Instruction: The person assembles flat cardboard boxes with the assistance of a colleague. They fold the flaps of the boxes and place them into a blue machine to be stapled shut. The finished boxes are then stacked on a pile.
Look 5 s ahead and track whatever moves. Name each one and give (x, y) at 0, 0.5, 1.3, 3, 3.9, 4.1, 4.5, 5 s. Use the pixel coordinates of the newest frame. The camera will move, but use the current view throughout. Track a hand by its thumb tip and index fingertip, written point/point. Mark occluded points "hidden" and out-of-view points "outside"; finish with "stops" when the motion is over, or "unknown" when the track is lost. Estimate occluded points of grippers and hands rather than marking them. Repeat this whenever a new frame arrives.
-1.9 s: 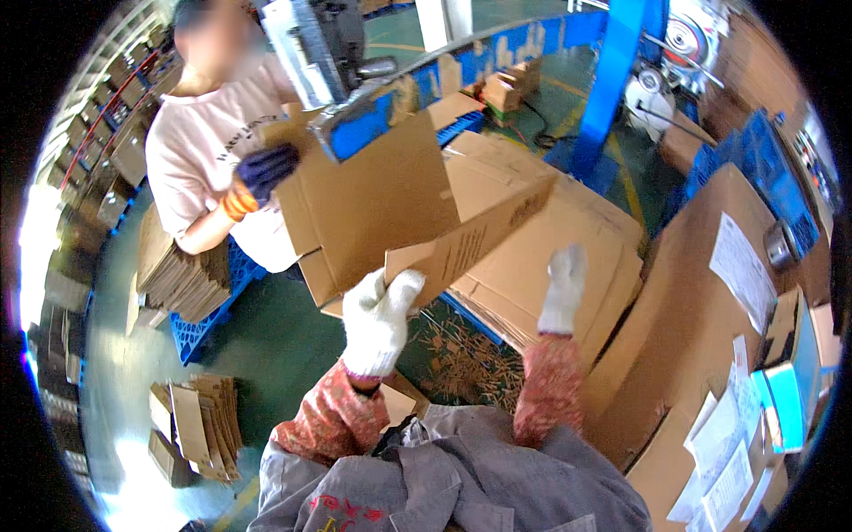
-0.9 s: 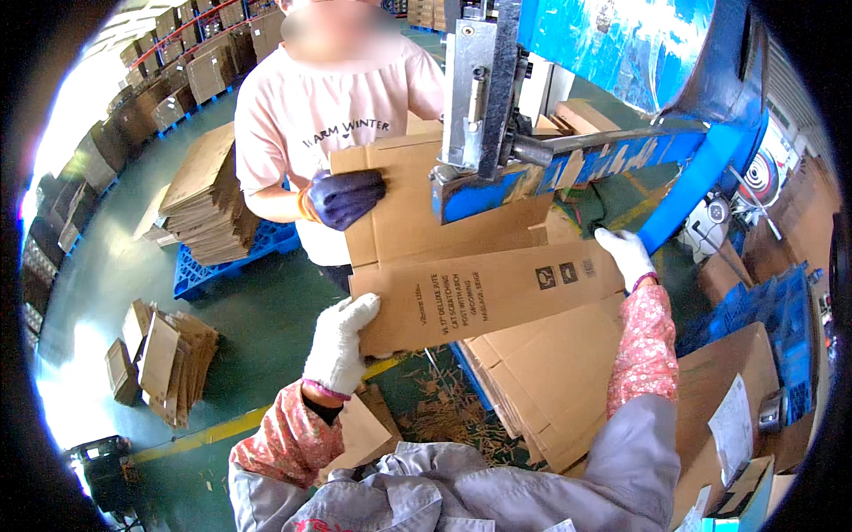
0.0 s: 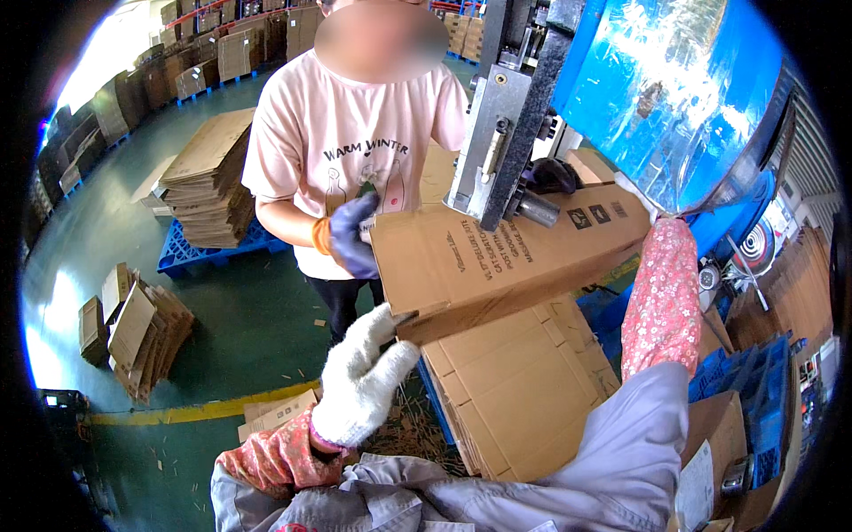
printed brown cardboard box: (499, 259) (496, 264) (508, 241) (428, 273) (292, 377) (293, 405) (327, 429) (327, 429)
printed brown cardboard box: (519, 379) (519, 379) (519, 379) (519, 379) (519, 379) (519, 379) (519, 379) (462, 289)
left hand: (405, 348)/(401, 305) (398, 290)/(401, 273) (400, 348)/(401, 326) (289, 318)/(305, 304) (158, 444)/(163, 411) (207, 470)/(189, 448) (253, 475)/(237, 458) (348, 419)/(341, 372)
right hand: (609, 166)/(616, 155) (596, 176)/(613, 170) (663, 245)/(672, 249) (554, 271)/(548, 261) (357, 400)/(360, 392) (349, 418)/(376, 397) (413, 483)/(421, 489) (488, 442)/(473, 445)

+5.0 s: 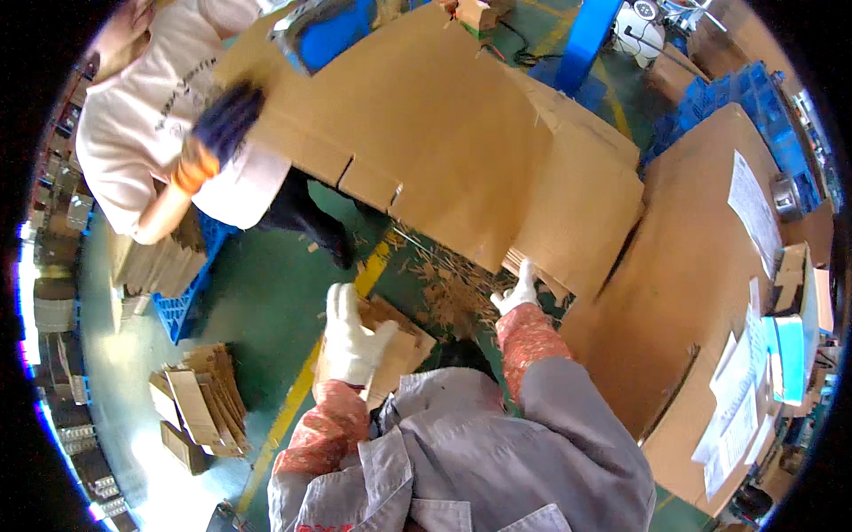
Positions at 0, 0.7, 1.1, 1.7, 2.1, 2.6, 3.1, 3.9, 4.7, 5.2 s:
printed brown cardboard box: (413, 140) (374, 179) (403, 124) (414, 73) (419, 75) (411, 89) (426, 77) (419, 68) (402, 82) (402, 82)
left hand: (389, 327)/(352, 290) (444, 230)/(434, 211) (357, 199)/(358, 178) (365, 209)/(319, 179) (378, 206)/(363, 180) (343, 216)/(282, 218) (424, 322)/(420, 311) (379, 223)/(391, 231) (386, 271)/(389, 276) (263, 336)/(264, 321)
right hand: (532, 265)/(522, 276) (558, 196)/(539, 190) (576, 39)/(586, 34) outside outside outside outside outside/(586, 15) (601, 22)/(596, 40) (532, 13)/(511, 22)

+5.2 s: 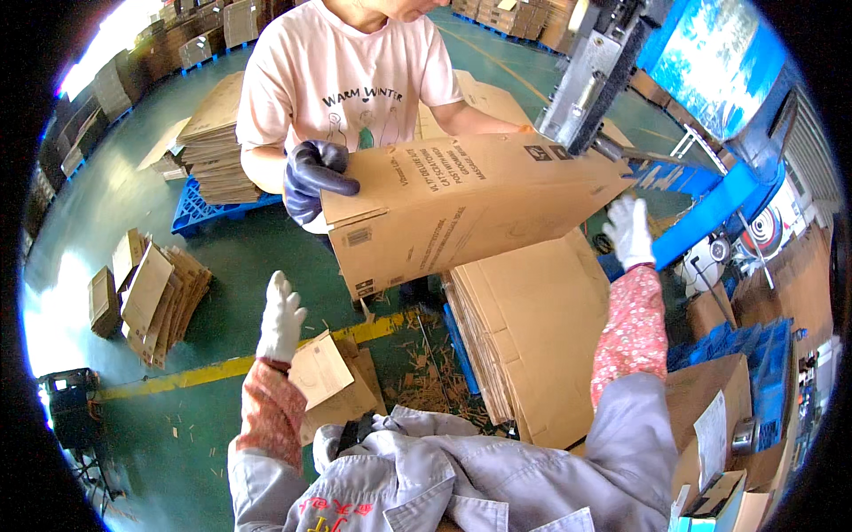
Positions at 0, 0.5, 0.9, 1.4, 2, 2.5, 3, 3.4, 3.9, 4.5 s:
printed brown cardboard box: (466, 206) (356, 263) (277, 336) (296, 375) stops
printed brown cardboard box: (539, 326) (539, 326) (539, 326) (539, 326) (539, 326) (482, 246) (526, 235) (546, 209) (536, 195) (552, 197)
left hand: (275, 288)/(279, 278) (238, 334)/(252, 318) (182, 398)/(195, 375) (276, 489)/(257, 486) (307, 371)/(300, 359) (437, 379)/(462, 349) (478, 310)/(478, 286) (497, 233)/(501, 222) (444, 280)/(428, 247) (405, 313)/(401, 294)
right hand: (641, 200)/(620, 196) (484, 248)/(500, 226) (409, 331)/(411, 323) (415, 422)/(440, 405) (511, 431)/(502, 435) (471, 368)/(466, 366) (642, 297)/(657, 289) (670, 193)/(671, 192) (631, 142)/(649, 150) (670, 224)/(658, 232)

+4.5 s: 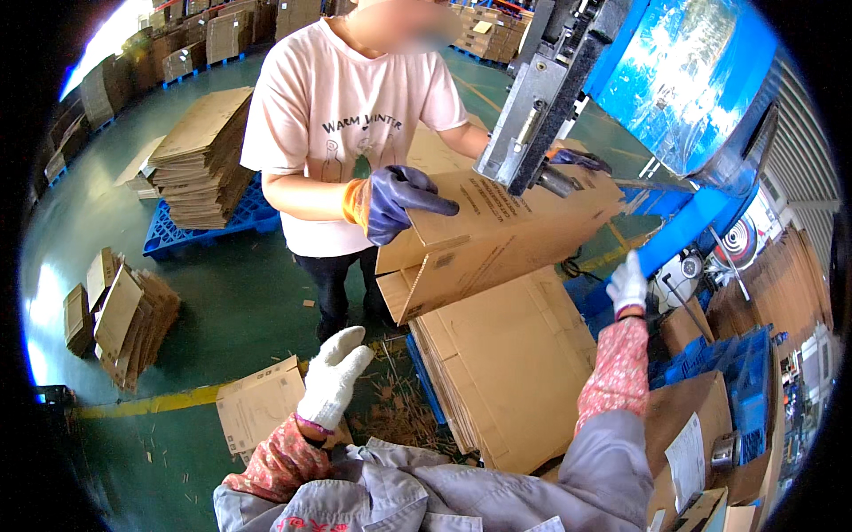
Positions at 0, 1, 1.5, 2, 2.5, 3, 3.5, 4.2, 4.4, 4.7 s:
printed brown cardboard box: (499, 239) (499, 239) (449, 244) (368, 286) (214, 347) (269, 391) stops
printed brown cardboard box: (513, 366) (513, 366) (513, 366) (513, 366) (513, 366) (513, 366) (513, 366) (427, 281) (427, 288) (441, 267)
left hand: (364, 350)/(361, 330) (364, 298)/(361, 293) (307, 276)/(319, 264) (270, 369)/(263, 333) (128, 393)/(129, 365) (216, 468)/(194, 466) (265, 425)/(260, 426) (395, 412)/(409, 379) (404, 387)/(418, 366) (435, 325)/(435, 315)
right hand: (637, 253)/(625, 261) (618, 271)/(611, 269) (600, 256)/(590, 245) (511, 274)/(513, 261) (382, 347)/(386, 334) (379, 413)/(409, 403) (476, 447)/(466, 447) (423, 394)/(416, 391) (425, 388)/(415, 385) (583, 324)/(589, 321)

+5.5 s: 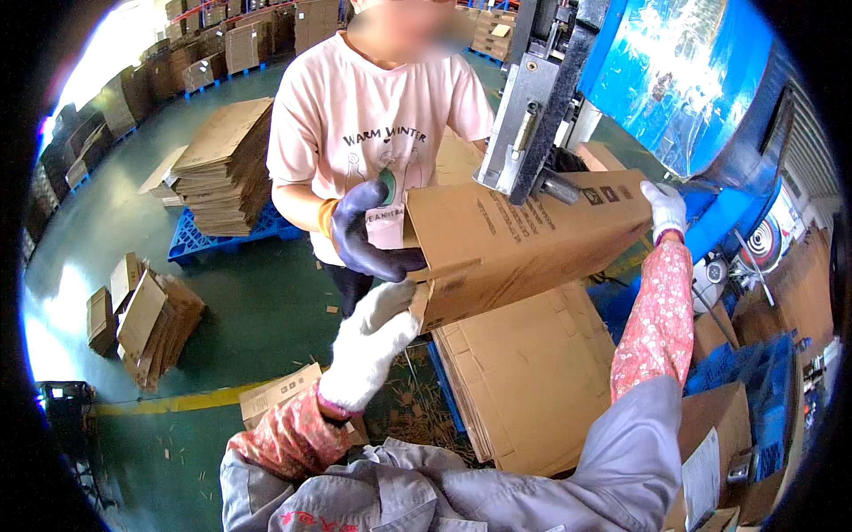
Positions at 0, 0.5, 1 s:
printed brown cardboard box: (519, 242) (520, 233) (531, 226)
left hand: (411, 317)/(407, 286) (380, 339)/(387, 321) (389, 357)/(401, 349)
right hand: (643, 183)/(650, 187) (644, 183)/(653, 193) (629, 286)/(621, 294)

